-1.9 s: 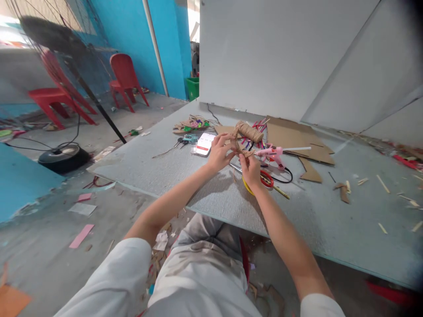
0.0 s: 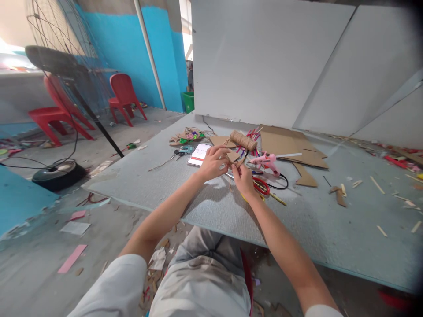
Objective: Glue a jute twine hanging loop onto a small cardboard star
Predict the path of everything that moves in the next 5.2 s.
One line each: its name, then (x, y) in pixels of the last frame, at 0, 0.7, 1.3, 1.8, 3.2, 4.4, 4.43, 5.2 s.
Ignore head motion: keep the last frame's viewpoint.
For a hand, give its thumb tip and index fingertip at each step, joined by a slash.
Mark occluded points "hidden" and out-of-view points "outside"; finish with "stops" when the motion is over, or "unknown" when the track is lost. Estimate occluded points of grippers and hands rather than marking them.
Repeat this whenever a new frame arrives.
twine-wrapped cardboard crescent: (232, 155) (229, 153) (229, 152) (226, 153) (226, 159) (226, 163) (226, 163) (232, 157)
left hand: (228, 165)/(228, 165) (218, 151)/(216, 144) (228, 165)/(230, 159) (221, 152)/(220, 146) (221, 153)/(219, 148) unknown

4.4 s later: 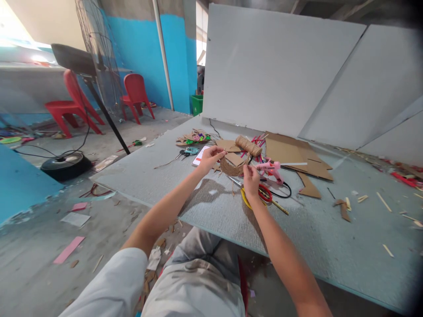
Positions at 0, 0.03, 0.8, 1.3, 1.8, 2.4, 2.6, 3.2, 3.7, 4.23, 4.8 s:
twine-wrapped cardboard crescent: (230, 167) (230, 167) (237, 161) (236, 162) (232, 161) (217, 151) (208, 145) (192, 152) (194, 153) (224, 162) (228, 159)

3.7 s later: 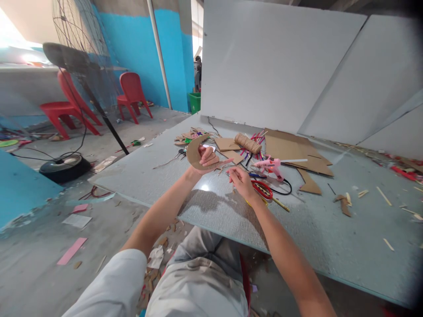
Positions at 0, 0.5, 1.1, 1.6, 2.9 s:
twine-wrapped cardboard crescent: (194, 152) (224, 160) (228, 157) (229, 156) (242, 159)
left hand: (211, 143)/(218, 153) (231, 160)/(229, 162) (211, 137)/(219, 141) (223, 145)/(226, 145) (237, 165)/(238, 163)
right hand: (228, 172)/(226, 169) (231, 169)/(230, 166) (241, 162)/(240, 160) (241, 162)/(239, 160) (246, 163)/(244, 160)

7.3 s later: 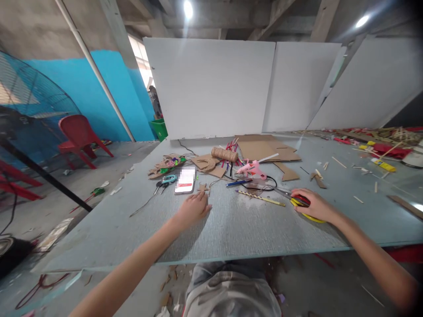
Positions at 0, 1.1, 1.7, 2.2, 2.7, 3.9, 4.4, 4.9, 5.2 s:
pink hot glue gun: (251, 170) (251, 162) (250, 181) (245, 187) stops
small cardboard star: (204, 188) (228, 200) stops
left hand: (210, 206)/(210, 198) (228, 213)/(231, 206) (225, 207)/(227, 199) (222, 209)/(226, 201) stops
right hand: (294, 206)/(291, 198) (248, 166)/(248, 164) (248, 183)/(248, 180) (245, 190)/(247, 187) stops

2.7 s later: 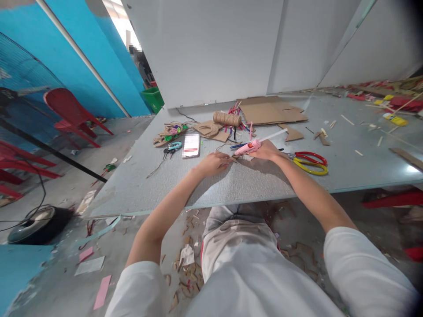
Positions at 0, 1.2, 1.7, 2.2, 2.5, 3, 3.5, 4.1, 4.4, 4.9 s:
pink hot glue gun: (250, 148) (250, 147) (250, 147) (250, 146) (250, 146) (250, 146) (260, 131) stops
right hand: (249, 153)/(250, 149) (250, 152)/(251, 149) (250, 151)/(251, 148) (249, 151)/(251, 148) (249, 151)/(251, 148) (250, 149)/(251, 147) (258, 135)/(260, 132) (261, 137)/(262, 133) (266, 134)/(268, 132) (252, 156)/(252, 158)

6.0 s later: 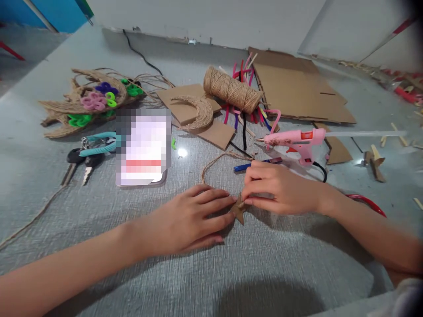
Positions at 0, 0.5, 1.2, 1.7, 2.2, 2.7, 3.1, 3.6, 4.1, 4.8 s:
red and yellow scissors: (357, 203) (357, 203) (355, 208) (391, 220) (346, 253) (359, 310) (351, 315) (415, 292) (343, 243) (343, 243)
short piece of jute twine: hidden hidden (248, 301) hidden hidden hidden hidden (207, 277) (197, 204) (229, 205)
left hand: (224, 238)/(235, 218) (234, 226)/(229, 223) outside/(246, 307) outside/(214, 285) unknown
right hand: (247, 201)/(245, 203) (249, 220)/(248, 229) (360, 224)/(362, 210) (394, 240)/(380, 220) outside/(314, 250) unknown

